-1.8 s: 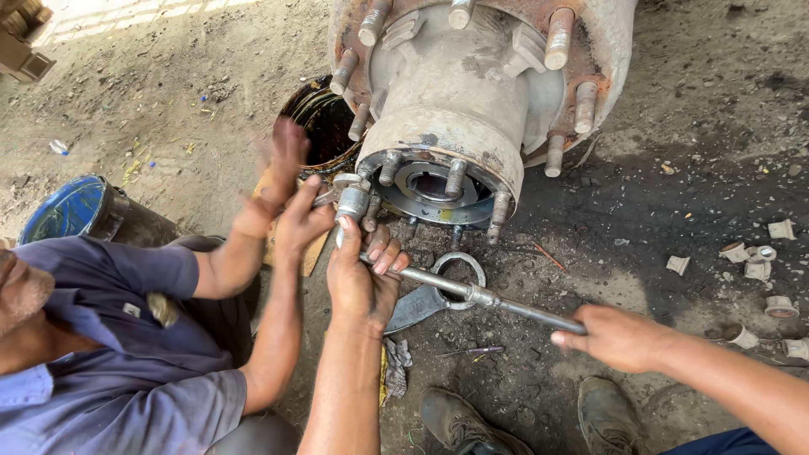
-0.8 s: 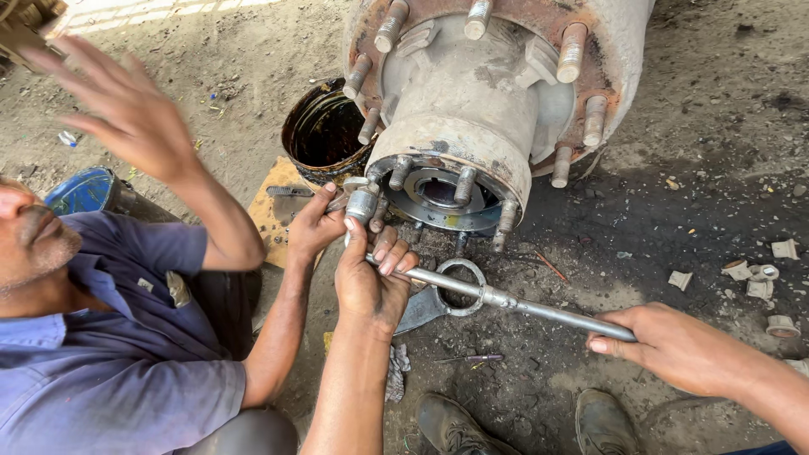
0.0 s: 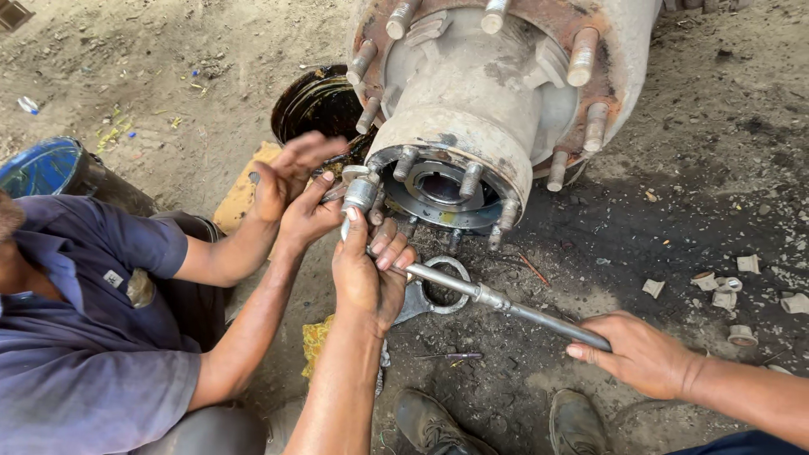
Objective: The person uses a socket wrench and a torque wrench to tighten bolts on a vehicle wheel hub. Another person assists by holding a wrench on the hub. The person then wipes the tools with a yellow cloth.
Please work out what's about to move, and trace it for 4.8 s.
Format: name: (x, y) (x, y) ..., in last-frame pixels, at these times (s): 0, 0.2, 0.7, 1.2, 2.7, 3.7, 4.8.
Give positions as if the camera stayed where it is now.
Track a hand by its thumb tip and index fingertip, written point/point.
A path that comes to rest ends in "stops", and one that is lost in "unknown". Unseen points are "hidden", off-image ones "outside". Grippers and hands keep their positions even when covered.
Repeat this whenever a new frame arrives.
right hand: (566, 350)/(585, 352) (550, 346)/(564, 345) (553, 348)/(558, 332) (555, 347)/(559, 338) stops

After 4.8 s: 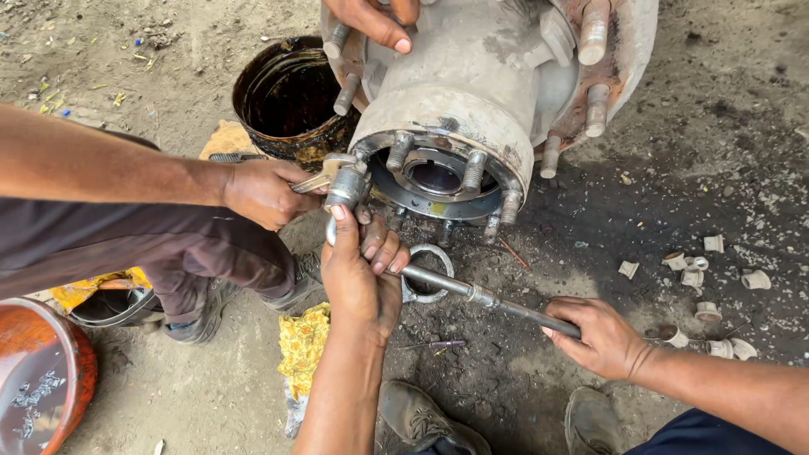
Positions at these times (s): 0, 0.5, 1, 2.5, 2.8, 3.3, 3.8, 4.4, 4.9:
right hand: (546, 332)/(554, 327) (545, 331)/(555, 328) (545, 332)/(552, 327) (547, 331)/(557, 328) (548, 331)/(557, 327) (547, 331)/(554, 323) (549, 331)/(558, 324) (548, 331)/(557, 325) (566, 346)/(571, 333)

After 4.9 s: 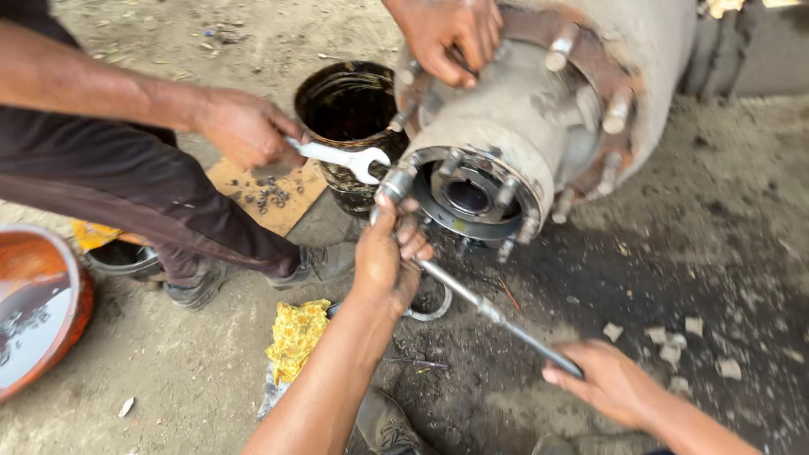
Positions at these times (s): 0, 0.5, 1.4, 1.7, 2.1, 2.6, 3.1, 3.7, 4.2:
long L-shaped socket wrench: (478, 302) (396, 405) (384, 409) (374, 404) (371, 401) (370, 403) (371, 404) (392, 410) (398, 420)
left hand: (378, 197)/(410, 209) (331, 329)/(362, 339) (361, 354)/(371, 362) (353, 353)/(367, 365) (345, 352)/(360, 364) (342, 351)/(358, 363) (344, 352)/(359, 364) (394, 354)/(400, 362) (403, 360)/(407, 365)
right hand: (548, 378)/(553, 368) (540, 447)/(538, 412) outside/(479, 432) outside/(465, 427) outside/(466, 427) outside/(468, 426) outside/(466, 427) (524, 423)/(510, 402) (498, 442)/(501, 413)

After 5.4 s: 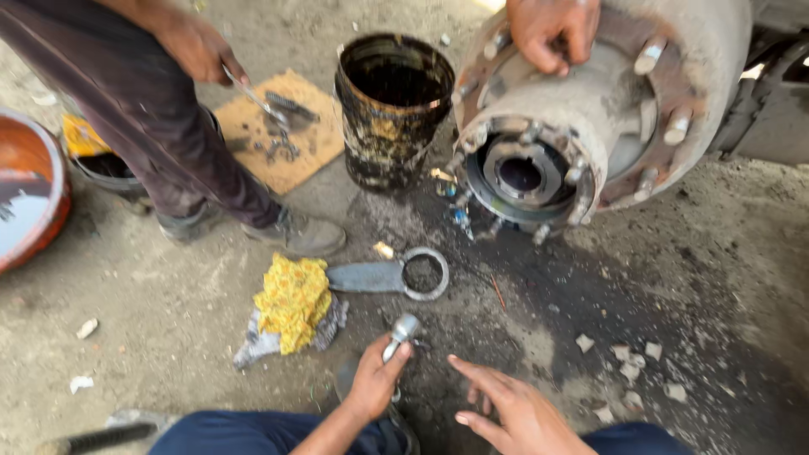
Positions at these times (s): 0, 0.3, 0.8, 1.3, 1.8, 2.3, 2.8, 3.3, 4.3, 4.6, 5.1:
long L-shaped socket wrench: (393, 382) (394, 390) (392, 392) (393, 392) (399, 385) (447, 296) (459, 265) (447, 287) (394, 338) (407, 358) (413, 361)
left hand: (408, 345)/(409, 350) (412, 350)/(415, 348) (416, 352)/(417, 346) (415, 352)/(416, 347) (422, 353)/(421, 349) (419, 176)/(439, 206) (434, 142)/(448, 175) (406, 166)/(427, 197) (364, 333)/(373, 326) (399, 346)/(400, 344) (414, 398)/(397, 386)
right hand: (463, 422)/(451, 355) (462, 432)/(447, 384) (458, 430)/(447, 384) (461, 435)/(451, 386) (455, 430)/(449, 380) (442, 374)/(453, 380) (437, 335)/(445, 329) (436, 360)/(455, 361) (452, 373)/(449, 353) (471, 399)/(447, 367) (489, 401)/(454, 368)

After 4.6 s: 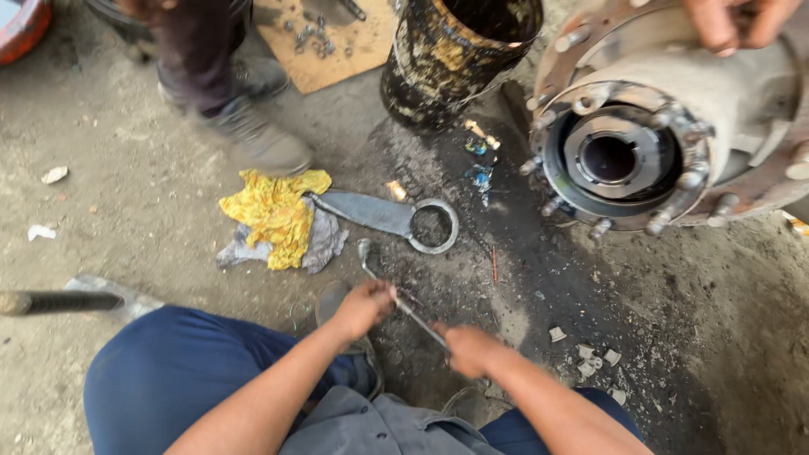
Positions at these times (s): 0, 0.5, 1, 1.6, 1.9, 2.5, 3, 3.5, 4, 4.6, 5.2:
long L-shaped socket wrench: (402, 306) (404, 309) (406, 309) (410, 313) (424, 339) (451, 374) stops
yellow patterned cloth: (276, 214) (276, 214) (276, 214) (276, 214) (276, 214) (276, 214) (280, 202) (512, 304) (473, 312) (363, 263) (411, 317)
left hand: (393, 290)/(391, 287) (392, 342)/(375, 325) (385, 341)/(372, 323) (372, 338)/(358, 322) (367, 340)/(354, 323) (337, 240)/(311, 224) (264, 167)/(253, 172) (487, 321)/(496, 300) (439, 363)/(468, 302) (357, 280)/(338, 245) (397, 329)/(392, 293)
right hand: (449, 359)/(432, 323) (463, 364)/(436, 324) (455, 370)/(430, 328) (437, 375)/(423, 331) (419, 359)/(410, 319) (438, 391)/(427, 338) (463, 405)/(461, 359) (485, 323)/(467, 298) (443, 329)/(428, 321) (460, 373)/(454, 326) (443, 387)/(440, 338)

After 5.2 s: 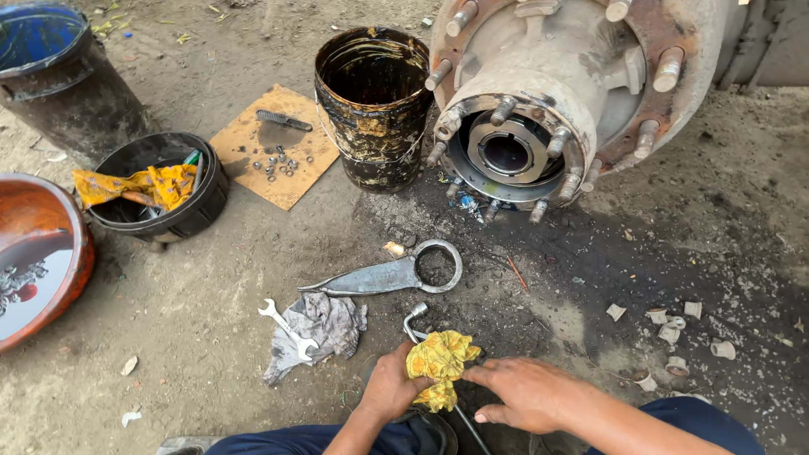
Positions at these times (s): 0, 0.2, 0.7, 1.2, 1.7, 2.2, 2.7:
yellow patterned cloth: (440, 364) (441, 363) (441, 366) (445, 370) (445, 371) (455, 387) (477, 408)
left hand: (432, 381)/(415, 349) (433, 379)/(420, 352) (435, 381)/(421, 352) (439, 385)/(424, 355) (440, 387)/(422, 355) (446, 397)/(463, 385) (449, 405)/(449, 391)
right hand: (481, 422)/(465, 373) (480, 421)/(464, 374) (477, 427)/(461, 377) (477, 429)/(460, 377) (477, 429)/(459, 377) (467, 437)/(441, 344) (503, 405)/(447, 362)

